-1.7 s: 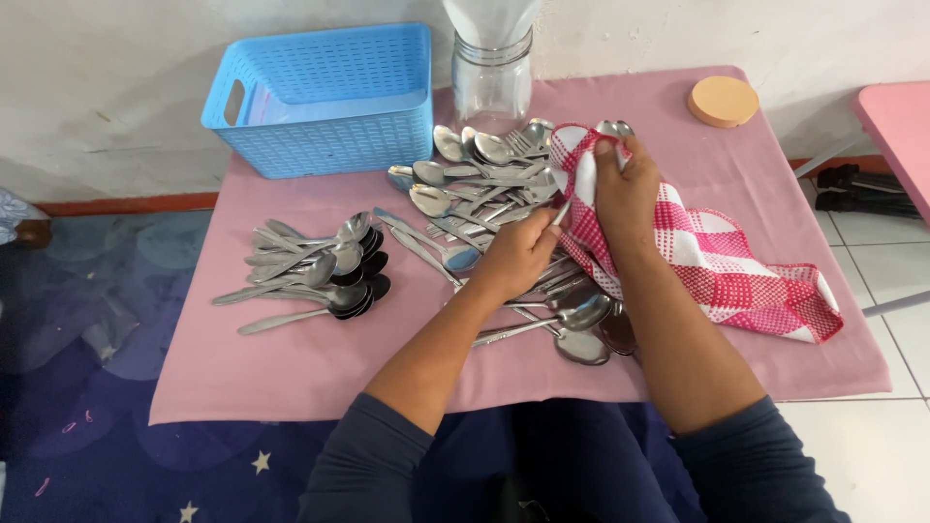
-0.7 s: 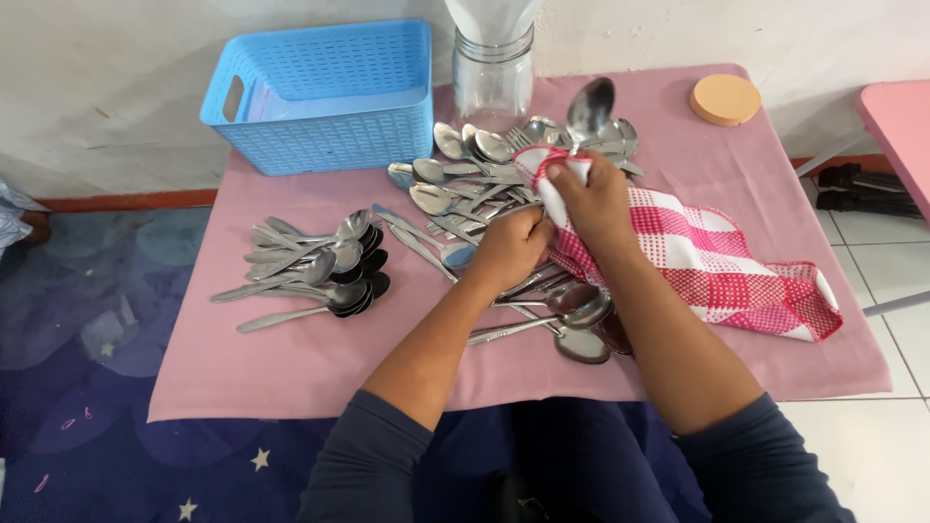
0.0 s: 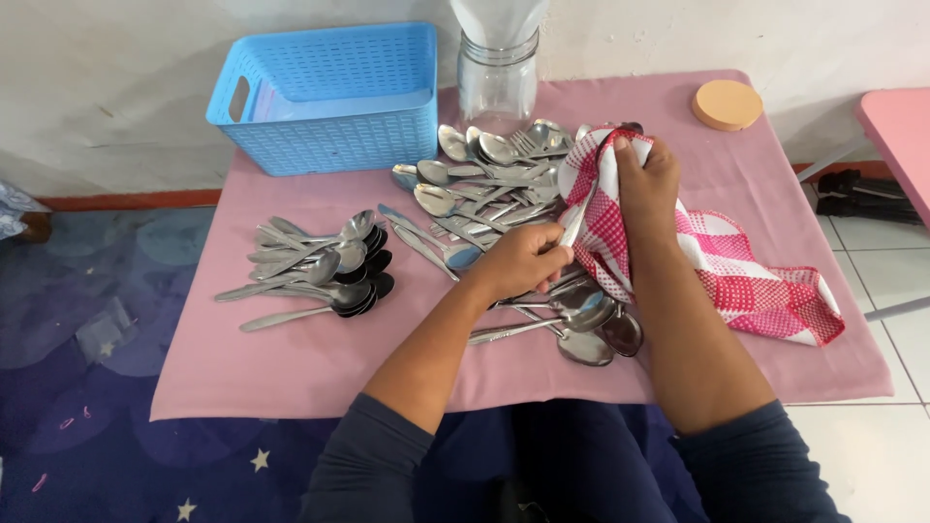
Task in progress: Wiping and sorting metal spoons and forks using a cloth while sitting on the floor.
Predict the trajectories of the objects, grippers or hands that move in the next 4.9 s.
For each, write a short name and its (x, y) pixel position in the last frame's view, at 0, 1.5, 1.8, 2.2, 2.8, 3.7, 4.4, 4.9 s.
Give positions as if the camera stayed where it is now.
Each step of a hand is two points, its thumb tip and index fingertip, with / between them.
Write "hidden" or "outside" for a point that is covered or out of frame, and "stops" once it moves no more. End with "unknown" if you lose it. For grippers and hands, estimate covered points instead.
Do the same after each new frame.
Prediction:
metal spoon: (587, 195) (548, 231) (546, 233) (542, 231) (541, 232) (291, 264) stops
left hand: (565, 254)/(564, 265) (557, 226)/(557, 237) (556, 228)/(557, 239) (548, 223)/(555, 227) (546, 225)/(549, 232) (297, 260)/(309, 259) (474, 224)/(482, 215) (512, 221)/(505, 225)
right hand: (618, 141)/(623, 154) (556, 176)/(562, 176) (573, 166)/(573, 170) (565, 168)/(570, 166) (582, 158)/(579, 173) (589, 155)/(581, 162) stops

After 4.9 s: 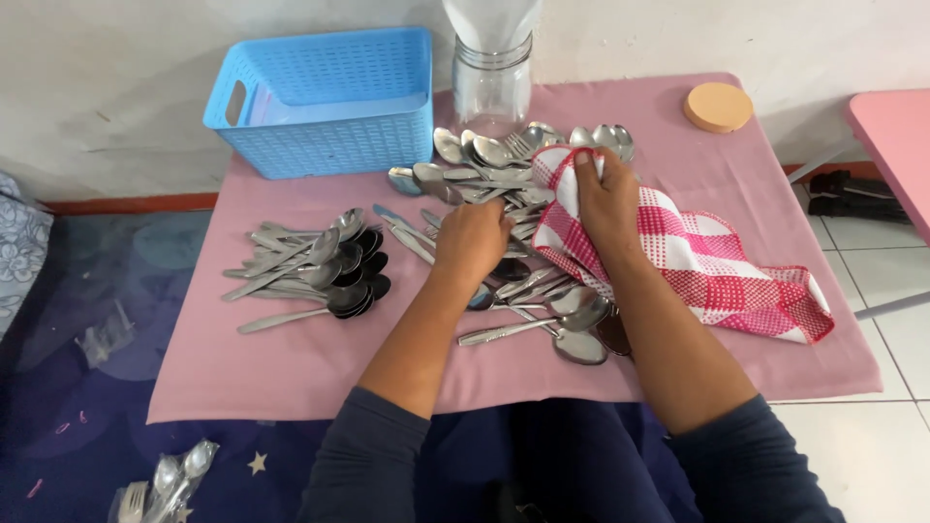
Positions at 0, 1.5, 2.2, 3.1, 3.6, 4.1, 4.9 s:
metal spoon: (472, 218) (548, 206) (558, 211) (556, 188) (562, 214) (574, 220) (565, 212)
left hand: (507, 224)/(500, 227) (536, 225)/(551, 199) (548, 239)/(557, 230) (542, 224)/(547, 222) (560, 252)/(560, 248) (556, 261)/(562, 260) (556, 239)/(567, 256)
right hand: (581, 154)/(576, 167) (576, 160)/(594, 145) (582, 155)/(586, 159) (539, 186)/(549, 183) (580, 157)/(584, 169) (621, 137)/(609, 156) (605, 144)/(601, 150)

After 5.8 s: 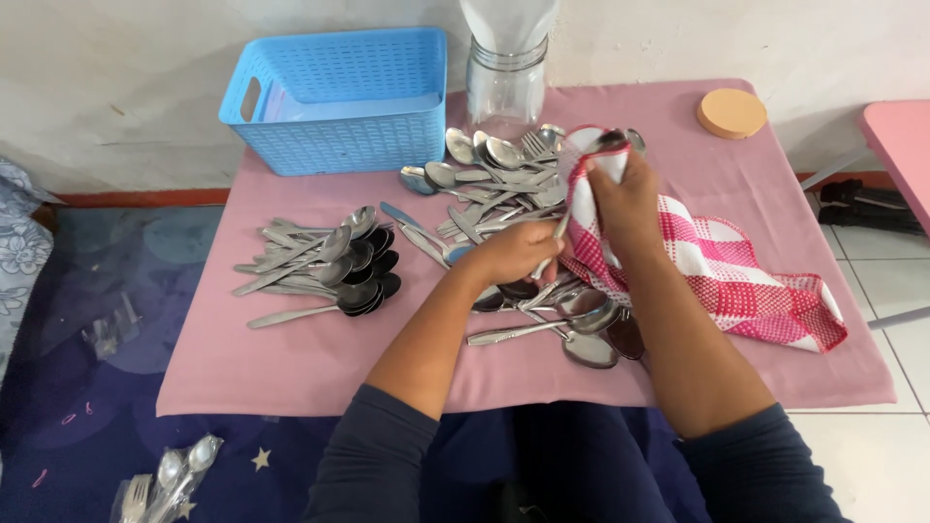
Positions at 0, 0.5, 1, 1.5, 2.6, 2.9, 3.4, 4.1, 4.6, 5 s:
red and white checkered cloth: (693, 259) (696, 258) (690, 257) (687, 258) (697, 258) (663, 217) (657, 219) (696, 258) stops
metal spoon: (570, 212) (509, 229) (297, 253) (291, 257) (301, 272) stops
metal spoon: hidden hidden hidden hidden (494, 243) (539, 227) (533, 219) (574, 186) (558, 207) (557, 233)
left hand: (563, 243)/(570, 253) (509, 236)/(515, 240) (288, 260)/(307, 251) (331, 247)/(331, 221) (519, 263)/(518, 250) (503, 256)/(506, 259) (499, 230)/(502, 231) (524, 210)/(526, 202) (544, 231)/(551, 239) (552, 258)/(549, 266)
right hand: (579, 167)/(587, 162) (623, 148)/(615, 159) (610, 149)/(605, 163) (605, 150)/(600, 164) (630, 145)/(617, 145) (734, 131)/(715, 117) (735, 137)/(712, 137) (659, 144)/(646, 134) (572, 167)/(580, 161) (564, 178)/(581, 166)

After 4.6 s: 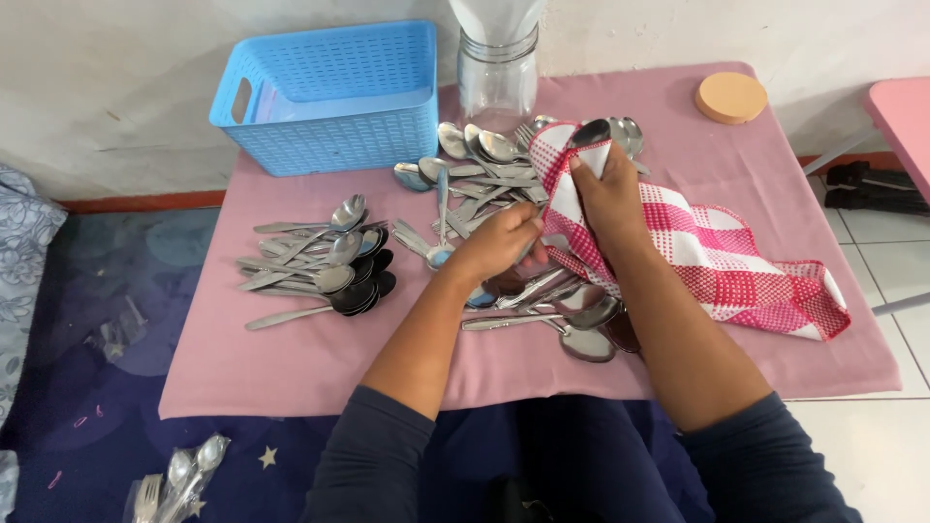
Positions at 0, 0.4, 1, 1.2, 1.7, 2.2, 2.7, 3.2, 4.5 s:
red and white checkered cloth: (686, 248) (689, 248) (685, 251) (688, 251) (687, 250) (682, 251) (692, 250) (688, 252) (665, 205)
metal spoon: (555, 200) (554, 227) (552, 228) (557, 231) (563, 228) (539, 176) (563, 222) (534, 224) (299, 277)
left hand: (541, 225)/(549, 233) (549, 252)/(547, 260) (554, 255)/(553, 257) (559, 260)/(557, 263) (561, 265)/(563, 263) (539, 228)/(542, 224) (557, 265)/(555, 266) (539, 222)/(545, 214) (535, 256)/(529, 204)
right hand: (568, 159)/(576, 153) (561, 171)/(577, 158) (566, 166)/(574, 155) (594, 152)/(587, 165) (601, 145)/(589, 158) (525, 198)/(534, 193) (589, 152)/(588, 154) (574, 158)/(576, 163) (733, 113)/(702, 112)

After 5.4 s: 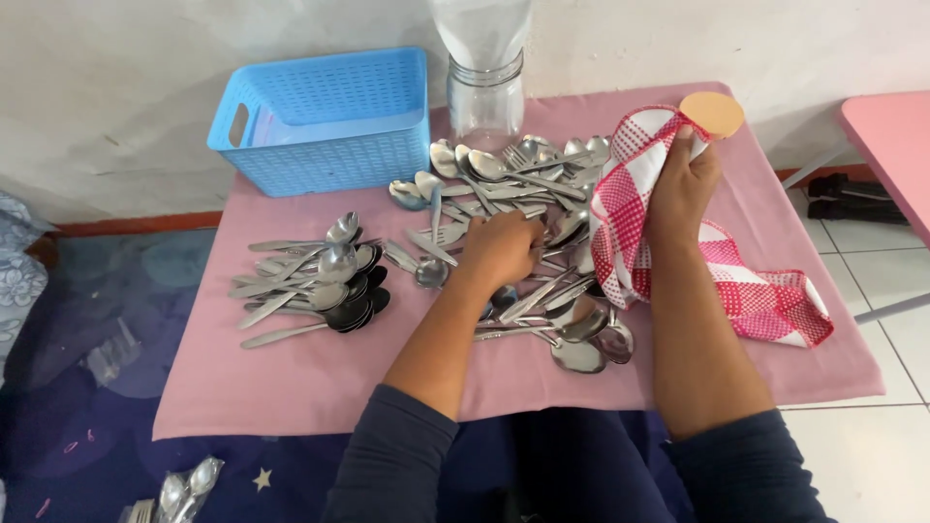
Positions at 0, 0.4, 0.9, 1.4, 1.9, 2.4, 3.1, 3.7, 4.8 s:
red and white checkered cloth: (639, 218) (634, 222) (685, 258) (683, 258) (671, 258) (682, 257) (677, 258) stops
metal spoon: (526, 240) (525, 222) (509, 233) (507, 210) (531, 207) (533, 209) (551, 192) (561, 203) (551, 211)
left hand: (536, 250)/(536, 247) (535, 227)/(529, 222) (533, 233)/(522, 229) (527, 198)/(523, 211) (541, 203)/(542, 223) (532, 220)/(535, 233) (537, 218)/(538, 231) (543, 231)/(547, 245) (537, 245)/(545, 258)
right hand: (685, 132)/(668, 125) (671, 130)/(656, 144) (631, 137)/(626, 165) (628, 140)/(621, 166) (541, 185)/(549, 179) (595, 162)/(601, 157) (565, 168)/(583, 156) (577, 165)/(577, 170) (584, 160)/(587, 162)

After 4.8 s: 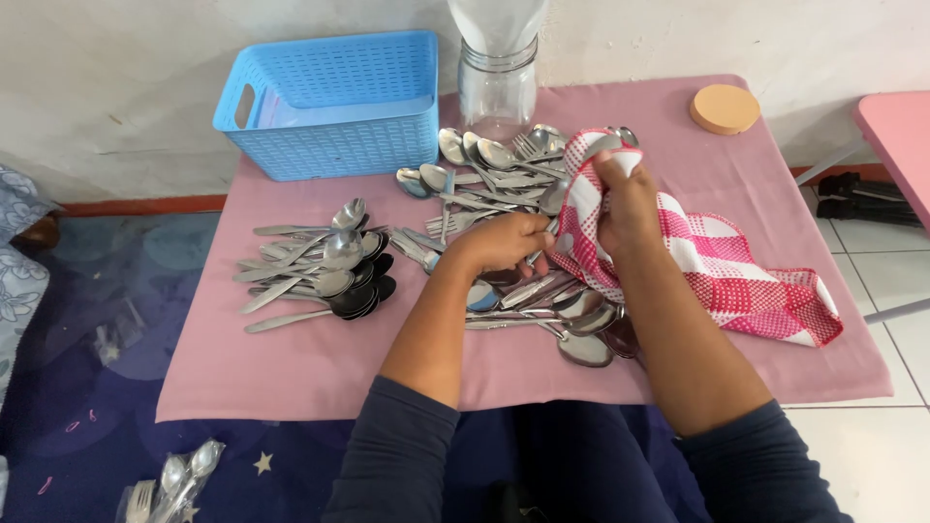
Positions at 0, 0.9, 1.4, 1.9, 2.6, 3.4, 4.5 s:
metal spoon: (562, 206) (566, 197) (548, 177) (499, 187) (554, 222) (548, 238) (517, 229)
left hand: (547, 240)/(554, 254) (552, 234)/(559, 249) (538, 176)/(539, 178) (482, 159)/(506, 170) (565, 225)/(567, 246) (564, 223)/(565, 245) (532, 217)/(532, 231)
right hand: (598, 155)/(602, 156) (594, 157)/(587, 169) (535, 186)/(551, 184) (528, 217)/(540, 207) (591, 161)/(591, 161) (572, 167)/(572, 177) (591, 159)/(584, 174)

